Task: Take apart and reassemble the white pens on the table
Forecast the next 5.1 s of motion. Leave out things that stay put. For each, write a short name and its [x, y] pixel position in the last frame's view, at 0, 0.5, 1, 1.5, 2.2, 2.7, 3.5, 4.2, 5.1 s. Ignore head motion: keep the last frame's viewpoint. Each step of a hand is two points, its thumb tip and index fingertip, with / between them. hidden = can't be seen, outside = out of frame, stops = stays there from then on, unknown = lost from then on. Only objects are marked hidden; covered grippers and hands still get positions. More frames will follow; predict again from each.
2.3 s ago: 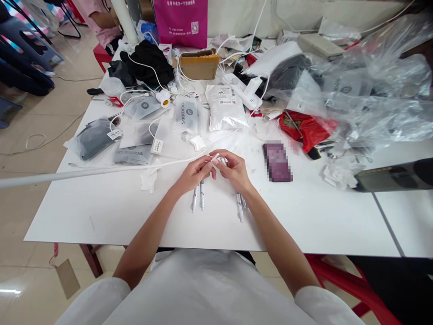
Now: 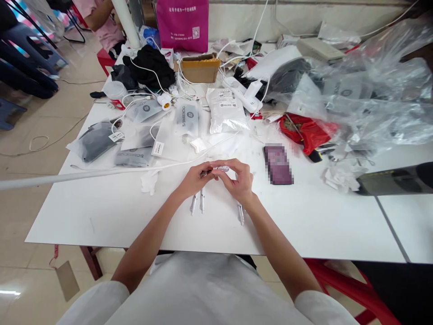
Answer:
white pen with gray grip: [215, 170] [212, 179] [216, 167] [215, 164] [216, 159] [214, 161] [219, 163] [220, 160] [235, 159]
left hand: [217, 173]/[218, 173] [213, 179]/[219, 172] [218, 171]/[216, 160] [217, 167]/[214, 167] [214, 165]/[217, 159] [214, 165]/[215, 161] [217, 169]/[215, 163] [212, 162]/[212, 165] [210, 160]/[211, 163]
right hand: [212, 174]/[222, 165] [201, 186]/[208, 176] [212, 169]/[218, 156] [216, 160]/[220, 154] [219, 159]/[226, 156] [220, 160]/[221, 153] [219, 161]/[225, 155] [226, 155]/[227, 154] [251, 144]/[242, 150]

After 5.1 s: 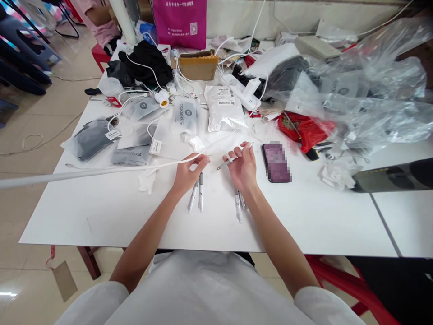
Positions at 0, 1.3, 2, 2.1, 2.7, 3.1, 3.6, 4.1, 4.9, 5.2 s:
white pen with gray grip: [233, 157] [232, 160] [211, 190] [210, 191] [203, 194] stops
white pen with gray grip: [238, 206] [238, 206] [238, 206] [238, 206] [238, 206] [238, 206] [231, 198] [223, 175] [220, 165] [220, 167]
left hand: [209, 158]/[209, 161] [220, 172]/[218, 164] [216, 173]/[217, 167] [215, 173]/[215, 169] [208, 175]/[209, 175] [205, 176]/[208, 176] [206, 164]/[210, 168] [212, 171]/[219, 166] [210, 166]/[209, 168] [213, 168]/[212, 165]
right hand: [249, 141]/[241, 148] [261, 143]/[249, 158] [208, 208]/[209, 191] [206, 208]/[208, 192] [204, 212]/[200, 200] [218, 208]/[219, 202] [237, 204]/[241, 203] [229, 178]/[229, 174] [228, 169]/[222, 163] [228, 169]/[223, 164]

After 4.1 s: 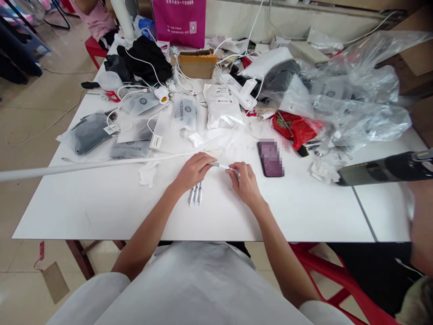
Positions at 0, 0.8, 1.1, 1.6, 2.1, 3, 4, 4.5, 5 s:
white pen with gray grip: [224, 167] [222, 158] [223, 159] [221, 161] [221, 161] [221, 156] [223, 158] [221, 160] [227, 156]
left hand: [212, 165]/[218, 161] [210, 161]/[209, 163] [213, 163]/[212, 160] [214, 165]/[214, 163] [215, 166]/[214, 165] [209, 161]/[211, 159] [212, 163]/[213, 163] [215, 166]/[216, 164] [214, 166]/[220, 162]
right hand: [228, 172]/[228, 168] [227, 164]/[221, 159] [227, 164]/[222, 159] [221, 167]/[218, 161] [225, 165]/[220, 164] [233, 161]/[226, 159] [232, 162]/[224, 160] [223, 167]/[215, 160] [223, 160]/[230, 143]

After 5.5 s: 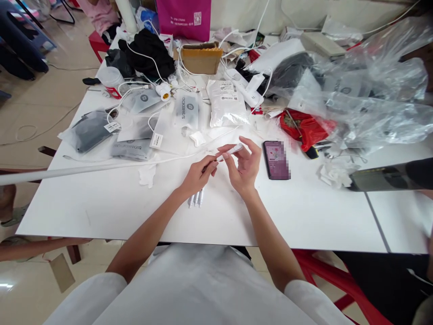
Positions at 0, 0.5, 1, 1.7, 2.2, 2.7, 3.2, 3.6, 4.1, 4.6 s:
right hand: [225, 158]/[238, 139] [225, 159]/[233, 143] [226, 159]/[235, 140] [229, 159]/[241, 136] [232, 161]/[241, 137] [260, 143]/[258, 131] [258, 141]/[253, 150] [234, 152]/[232, 156] [232, 154]/[232, 156] [222, 158]/[221, 160]

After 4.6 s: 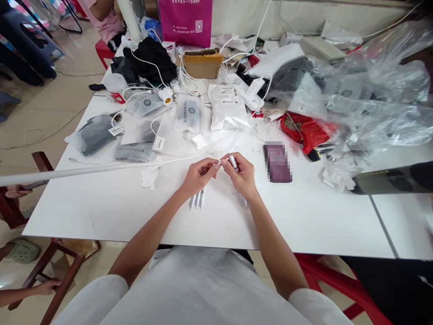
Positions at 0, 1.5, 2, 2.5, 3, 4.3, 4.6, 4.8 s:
white pen with gray grip: [219, 164] [218, 169] [220, 163] [220, 161] [212, 159] stops
left hand: [222, 165]/[221, 167] [217, 171]/[224, 166] [221, 171]/[221, 165] [221, 169]/[220, 161] [216, 163]/[214, 161] [214, 160]/[213, 156] [218, 162]/[220, 158] [219, 163]/[222, 158]
right hand: [222, 160]/[222, 162] [229, 157]/[227, 158] [243, 148]/[240, 150] [251, 144]/[249, 147] [243, 148]/[240, 150] [237, 152]/[237, 154] [229, 155]/[231, 156] [226, 158]/[229, 158]

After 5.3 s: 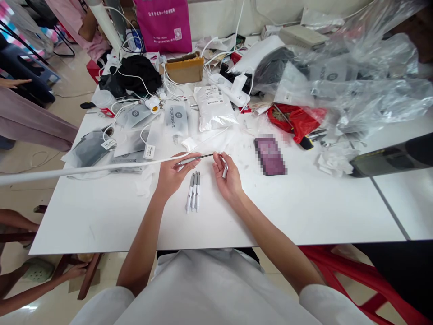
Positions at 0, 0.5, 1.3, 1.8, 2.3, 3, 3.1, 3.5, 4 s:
white pen with gray grip: [198, 158] [199, 160] [203, 163] [202, 163] [195, 164] [212, 164] [212, 164] [206, 164] [207, 164]
left hand: [200, 161]/[201, 156] [203, 164]/[203, 159] [203, 169]/[206, 162] [202, 167]/[207, 161] [198, 163]/[201, 159] [205, 169]/[209, 164] [205, 169]/[209, 165] [205, 169]/[208, 163] [204, 170]/[207, 157]
right hand: [223, 153]/[224, 154] [225, 150]/[224, 153] [203, 164]/[206, 167] [205, 162]/[205, 164] [233, 144]/[218, 150] [244, 142]/[222, 145] [244, 142]/[223, 146] [220, 154]/[209, 157] [209, 157]/[211, 161]

